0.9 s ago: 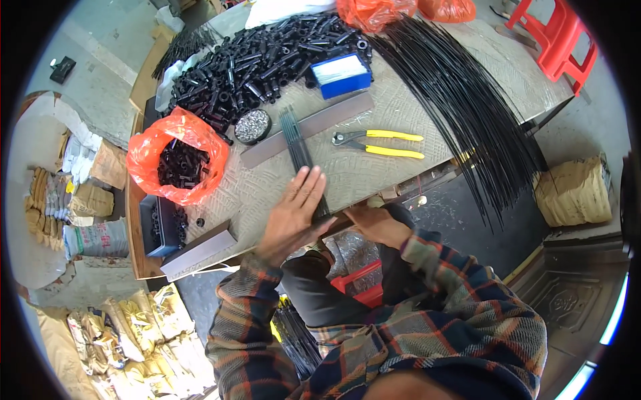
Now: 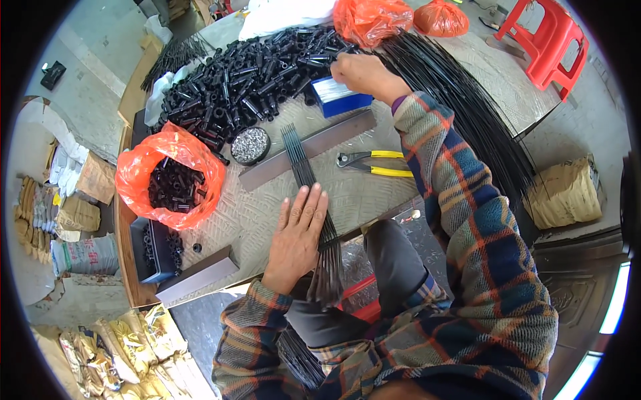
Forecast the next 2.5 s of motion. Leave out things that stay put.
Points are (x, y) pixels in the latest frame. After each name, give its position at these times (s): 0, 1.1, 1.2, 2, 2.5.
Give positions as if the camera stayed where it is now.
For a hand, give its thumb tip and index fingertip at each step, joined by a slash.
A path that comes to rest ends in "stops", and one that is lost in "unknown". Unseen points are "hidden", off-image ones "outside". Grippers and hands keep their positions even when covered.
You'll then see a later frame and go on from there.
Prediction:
bundle of black umbrella ribs: (324, 225) (324, 235) (322, 236) (324, 229) (325, 245)
left hand: (327, 239)/(323, 196) (317, 231)/(317, 194) (315, 232)/(316, 194) (307, 232)/(316, 190) (340, 254)/(323, 211)
right hand: (339, 78)/(339, 77) (305, 128)/(298, 128) (303, 129)/(295, 128) (321, 93)/(318, 89) (323, 95)/(318, 95)

